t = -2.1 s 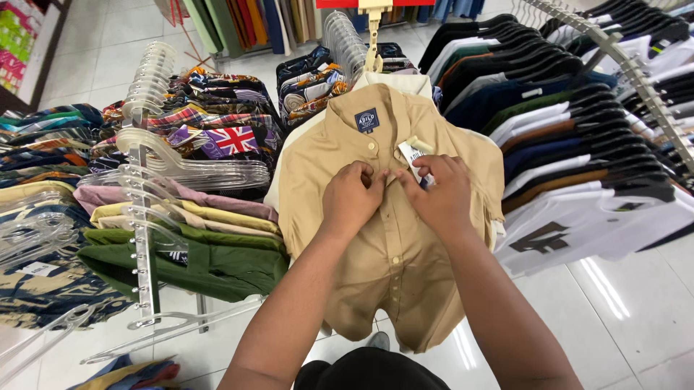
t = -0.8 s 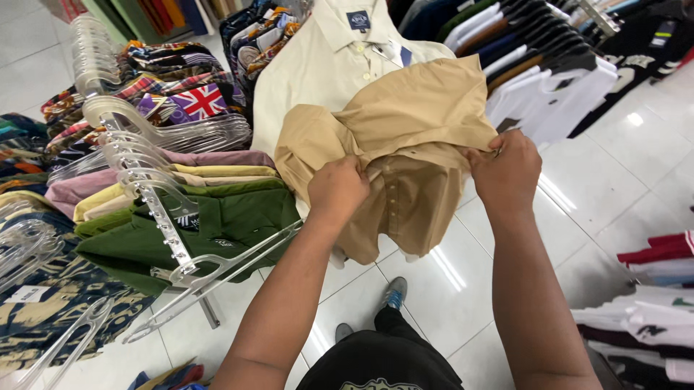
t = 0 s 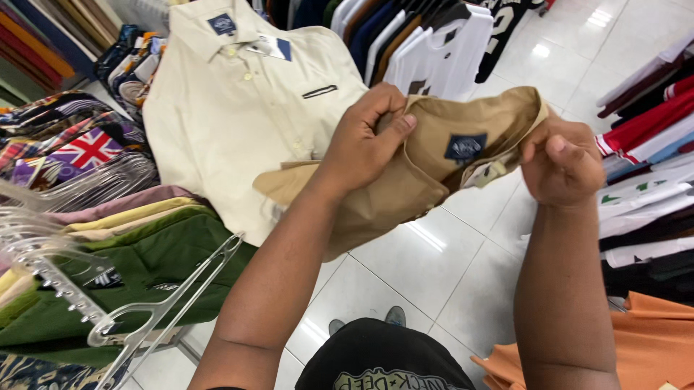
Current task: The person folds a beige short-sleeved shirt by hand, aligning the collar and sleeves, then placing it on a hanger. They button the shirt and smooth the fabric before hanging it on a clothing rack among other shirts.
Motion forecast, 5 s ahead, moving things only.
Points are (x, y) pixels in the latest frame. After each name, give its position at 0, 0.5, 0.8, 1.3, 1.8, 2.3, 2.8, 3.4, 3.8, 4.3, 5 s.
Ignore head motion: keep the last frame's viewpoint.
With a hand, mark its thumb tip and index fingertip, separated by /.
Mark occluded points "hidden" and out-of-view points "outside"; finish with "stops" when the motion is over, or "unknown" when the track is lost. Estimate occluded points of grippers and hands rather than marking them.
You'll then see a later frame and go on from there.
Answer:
beige short-sleeved shirt: (407, 173) (454, 166) (514, 159) (523, 161) (526, 167) (528, 187) (525, 212) (451, 237) (336, 305) (223, 383) outside
left hand: (409, 115)/(393, 128) (426, 106)/(421, 112) (494, 107)/(446, 108) (484, 70)/(471, 81) (474, 96)/(465, 107) (470, 130)/(449, 143) (453, 183)/(427, 191) (326, 239)/(343, 219) (247, 321)/(249, 331) outside outside
right hand: (554, 144)/(527, 160) (570, 132)/(562, 135) (640, 102)/(646, 113) (633, 107)/(649, 124) (625, 148)/(624, 157) (628, 189)/(640, 199) (631, 223)/(605, 216) (520, 184)/(515, 180) (397, 227)/(413, 239) (264, 272)/(277, 278) (179, 285)/(177, 278)

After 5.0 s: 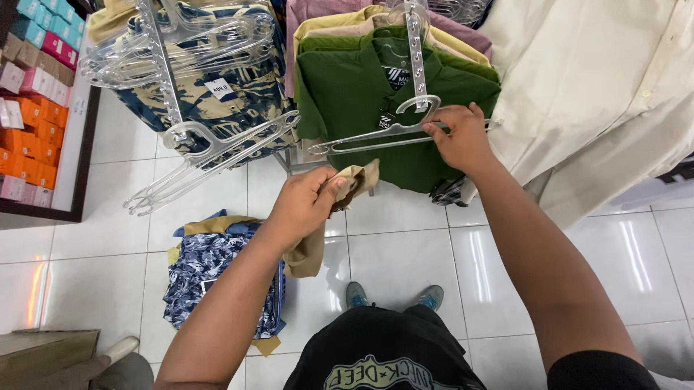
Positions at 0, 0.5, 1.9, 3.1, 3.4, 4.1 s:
beige short-sleeved shirt: (331, 211) (341, 197) (563, 228) (599, 225) (602, 218) (526, 217)
clear plastic hanger: (403, 133) (478, 126) (660, 240) outside outside (597, 214)
left hand: (340, 175)/(338, 187) (333, 143)/(334, 153) (624, 204)/(606, 198) (596, 145)/(531, 148) (615, 150)/(592, 130) (580, 193)/(555, 182)
right hand: (423, 127)/(425, 121) (511, 118)/(511, 124) (651, 236)/(644, 227) outside (691, 235)/outside (638, 237)/(632, 229)

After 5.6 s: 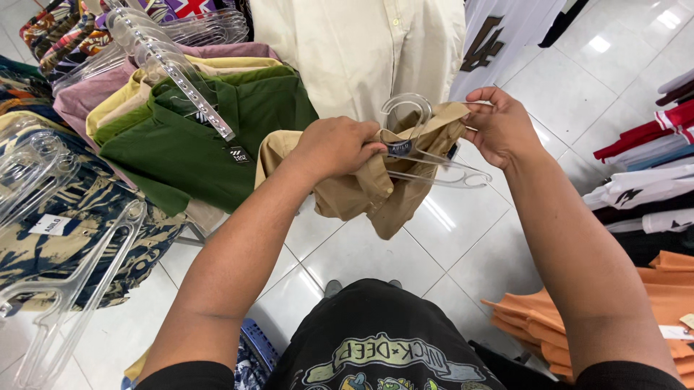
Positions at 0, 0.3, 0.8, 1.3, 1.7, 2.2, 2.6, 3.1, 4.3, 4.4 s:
beige short-sleeved shirt: (374, 179) (383, 174) (396, 163) (401, 141) (408, 139) (433, 151) (445, 171) (423, 186) (437, 167) (441, 163)
clear plastic hanger: (401, 157) (413, 139) (413, 121) (416, 87) (426, 89) (456, 106) (479, 127) (452, 139) (466, 129) (470, 121)
left hand: (382, 144)/(362, 145) (386, 132)/(366, 132) (387, 104)/(368, 103) (386, 73)/(370, 65) (397, 69)/(382, 67) (432, 99)/(408, 92) (432, 119)/(429, 115) (412, 126)/(398, 130) (391, 132)/(372, 135) (393, 124)/(380, 132)
right hand: (463, 120)/(469, 98) (473, 131)/(463, 131) (478, 136)/(489, 129) (501, 142)/(495, 138) (548, 85)/(556, 76) (515, 152)/(535, 126) (515, 146)/(521, 140) (492, 148)/(501, 152) (514, 158)/(527, 170) (517, 148)/(533, 161)

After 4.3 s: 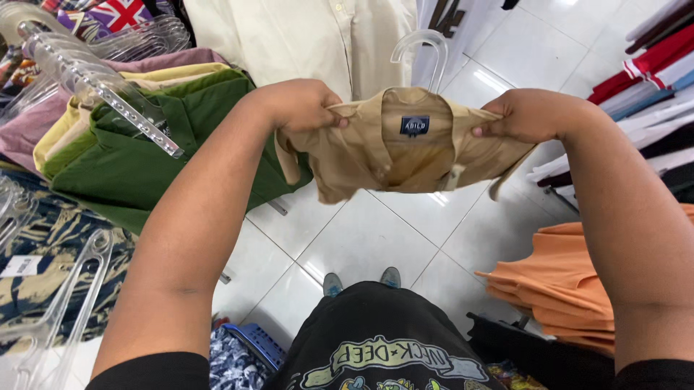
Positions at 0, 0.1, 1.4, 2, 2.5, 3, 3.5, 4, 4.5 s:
beige short-sleeved shirt: (401, 152) (404, 147) (271, 209) (247, 195) (249, 191) (243, 196) (244, 185) (255, 172) (233, 211)
clear plastic hanger: (414, 112) (417, 104) (224, 173) (219, 175) (222, 177) (222, 170) stops
left hand: (344, 124)/(326, 130) (345, 116)/(334, 125) (204, 198)/(204, 218) (193, 205)/(183, 231) (152, 263)/(147, 254) (165, 310)/(142, 315) outside outside (265, 312)/(261, 313)
right hand: (473, 133)/(488, 143) (474, 122)/(493, 133) (257, 152)/(279, 138) (258, 151)/(264, 142) (307, 133)/(295, 124) (327, 117)/(321, 117) (246, 210)/(256, 210) (252, 188)/(257, 187) (279, 261)/(285, 259)

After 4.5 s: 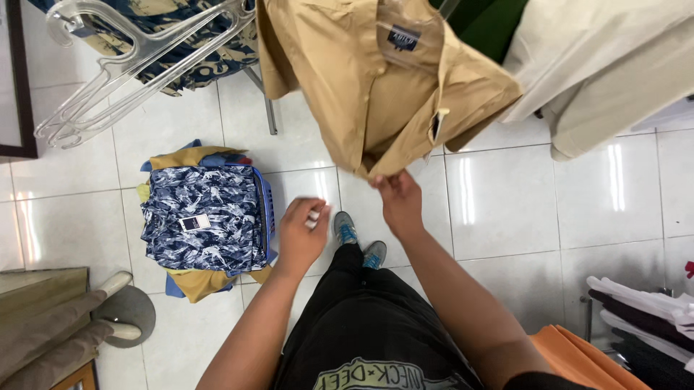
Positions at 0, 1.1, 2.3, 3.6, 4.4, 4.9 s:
beige short-sleeved shirt: (385, 92) (403, 177) (369, 188) (367, 164) (368, 145) (381, 145)
left hand: (328, 207)/(325, 205) (398, 232)/(399, 229) (386, 246)/(385, 241) (365, 229)/(371, 234) (370, 236)/(369, 235) (387, 202)/(369, 209)
right hand: (375, 174)/(378, 176) (406, 241)/(408, 239) (393, 269)/(388, 268) (389, 230)/(394, 224) (407, 212)/(406, 211) (426, 219)/(424, 218)

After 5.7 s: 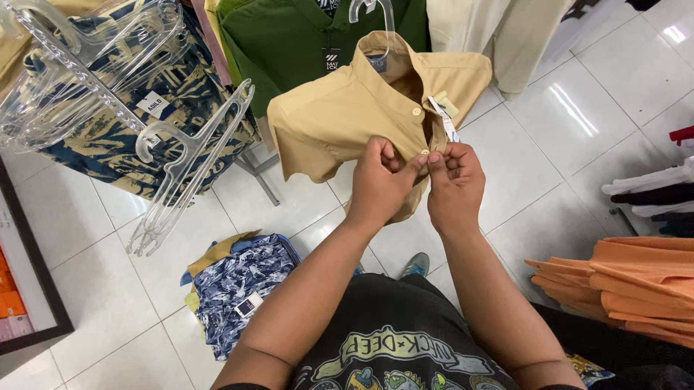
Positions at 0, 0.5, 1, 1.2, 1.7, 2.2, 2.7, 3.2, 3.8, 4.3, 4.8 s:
beige short-sleeved shirt: (380, 117) (381, 117) (383, 114) (383, 115) (377, 116) (375, 113) (372, 115) (368, 114) (401, 112) (428, 86) (432, 77)
left hand: (421, 158)/(396, 160) (424, 159)/(418, 159) (415, 151)/(414, 153) (414, 153)/(416, 156) (411, 153)/(417, 158) (424, 159)/(414, 159) (401, 153)/(410, 167) (404, 164)/(407, 173) (424, 102)/(423, 63) (450, 92)/(447, 97) (463, 73)/(464, 81)
right hand: (435, 149)/(437, 151) (437, 154)/(440, 155) (430, 158)/(434, 157) (424, 158)/(429, 155) (424, 158)/(423, 153) (428, 158)/(425, 150) (403, 161)/(409, 153) (406, 133)/(421, 127) (464, 113)/(467, 113) (470, 88)/(473, 85) (464, 82)/(471, 80)

